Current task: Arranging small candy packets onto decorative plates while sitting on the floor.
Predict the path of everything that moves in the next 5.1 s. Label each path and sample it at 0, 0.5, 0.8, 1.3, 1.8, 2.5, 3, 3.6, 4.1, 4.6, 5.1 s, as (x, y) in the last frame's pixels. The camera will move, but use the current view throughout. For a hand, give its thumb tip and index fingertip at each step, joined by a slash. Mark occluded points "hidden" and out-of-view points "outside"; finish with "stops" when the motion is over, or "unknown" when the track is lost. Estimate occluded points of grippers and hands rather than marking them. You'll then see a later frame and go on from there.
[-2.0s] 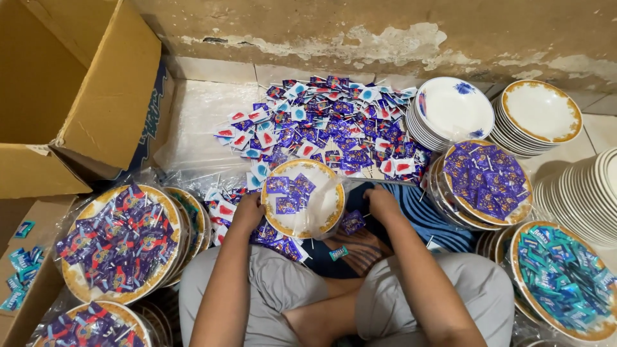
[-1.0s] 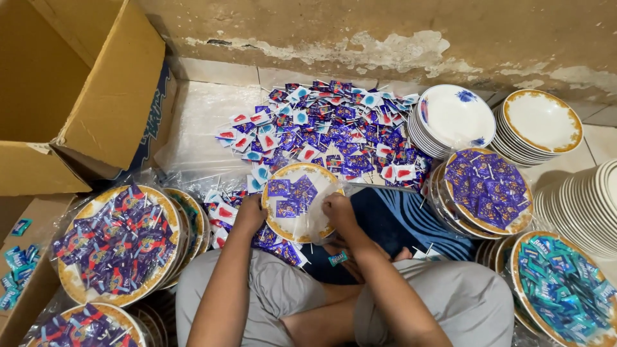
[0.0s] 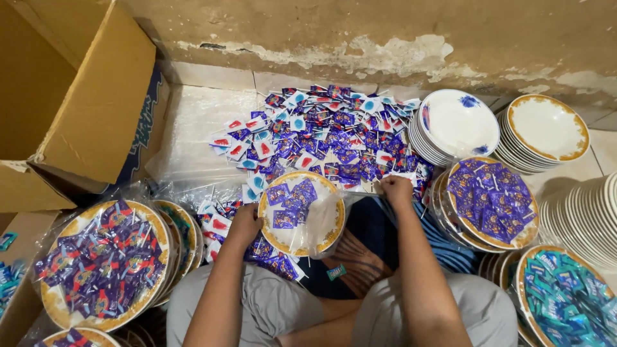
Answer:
purple lollipop packet: (379, 187) (330, 218) (296, 204) hidden hidden hidden hidden hidden hidden hidden hidden
purple lollipop packet: hidden hidden hidden hidden hidden (345, 222) (299, 206) hidden hidden hidden hidden
purple lollipop packet: hidden hidden hidden hidden hidden hidden hidden hidden (372, 182) (378, 203) (378, 206)
right hand: (382, 184)/(382, 182) (347, 222)/(346, 219) (321, 219)/(320, 217) (373, 183)/(370, 181) (377, 187)/(374, 186) (365, 218)/(363, 216) (322, 227)/(320, 226) (346, 171)/(342, 167) (378, 169)/(385, 169) (403, 199)/(407, 198) (403, 213)/(401, 211)

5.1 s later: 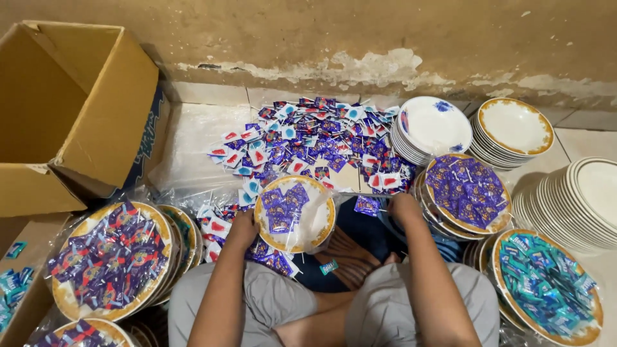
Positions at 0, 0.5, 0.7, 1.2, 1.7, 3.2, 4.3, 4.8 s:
purple lollipop packet: (366, 205) (298, 220) (286, 222) hidden hidden hidden hidden hidden
right hand: (390, 210)/(389, 208) (323, 219)/(323, 219) (314, 218)/(315, 219) (359, 186)/(357, 183) (356, 193)/(357, 191) (366, 218)/(365, 217) (362, 191)/(361, 190) (374, 209)/(372, 210)

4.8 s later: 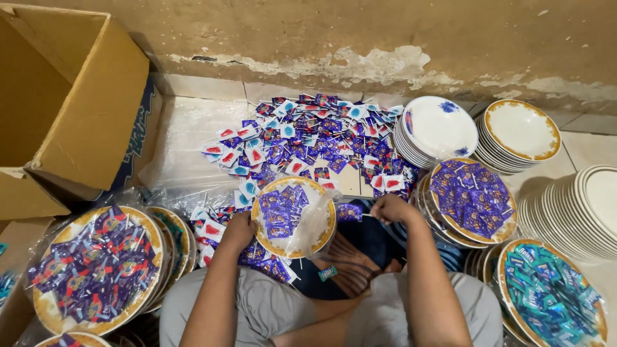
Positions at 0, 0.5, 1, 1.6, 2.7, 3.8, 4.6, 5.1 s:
purple lollipop packet: (349, 212) (286, 212) hidden hidden hidden hidden hidden hidden
right hand: (376, 213)/(373, 214) (314, 223)/(313, 227) (339, 201)/(339, 204) (337, 185)/(340, 184) (378, 217)/(377, 219) (351, 179)/(346, 181) (351, 175)/(347, 174) (345, 172)/(339, 168)

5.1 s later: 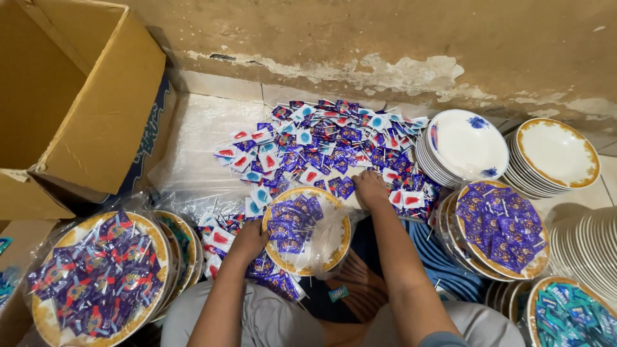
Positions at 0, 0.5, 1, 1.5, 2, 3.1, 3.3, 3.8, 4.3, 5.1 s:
purple lollipop packet: hidden (370, 220) (304, 239) hidden hidden hidden hidden hidden hidden hidden
purple lollipop packet: hidden hidden hidden hidden hidden (335, 234) (323, 236) (299, 225) hidden hidden
right hand: (359, 184)/(353, 179) (391, 223)/(387, 222) (324, 242)/(326, 240) (323, 249)/(323, 247) (413, 208)/(420, 192) (350, 242)/(346, 243) (336, 238)/(329, 233) (322, 227)/(322, 224) (324, 231)/(326, 227) (394, 197)/(394, 188)

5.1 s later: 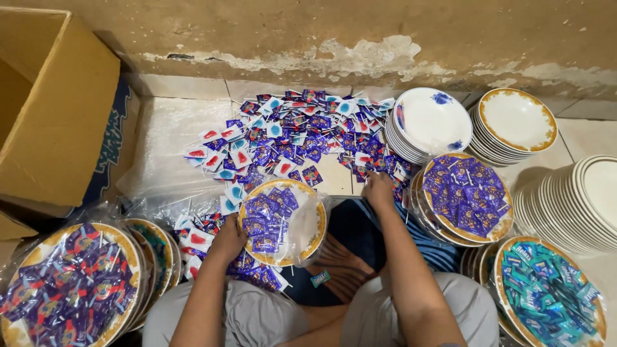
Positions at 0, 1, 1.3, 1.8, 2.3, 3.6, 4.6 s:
purple lollipop packet: hidden (368, 216) (364, 218) (317, 221) (274, 218) hidden hidden
right hand: (369, 180)/(368, 172) (371, 203)/(370, 197) (380, 210)/(380, 210) (339, 227)/(338, 225) (303, 208)/(301, 207) (312, 150)/(302, 141) (352, 204)/(342, 203)

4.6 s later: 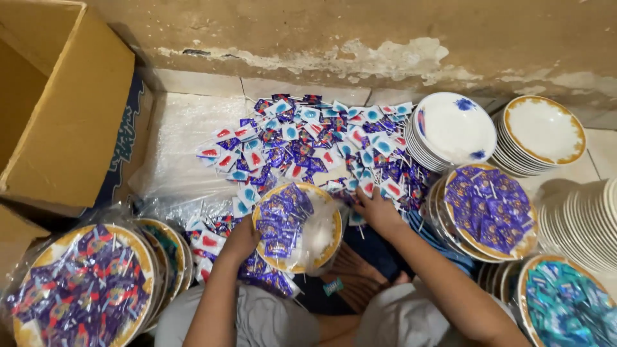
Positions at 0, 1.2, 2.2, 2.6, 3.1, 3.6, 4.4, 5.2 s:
purple lollipop packet: hidden hidden hidden (367, 237) (295, 210) hidden hidden hidden
purple lollipop packet: hidden hidden hidden hidden hidden hidden (379, 232) (283, 225)
right hand: (368, 209)/(357, 207) (403, 225)/(402, 223) (388, 227)/(381, 225) (393, 233)/(391, 227) (331, 222)/(331, 221) (321, 225)/(321, 225) (404, 247)/(409, 239) (309, 230)/(306, 232)

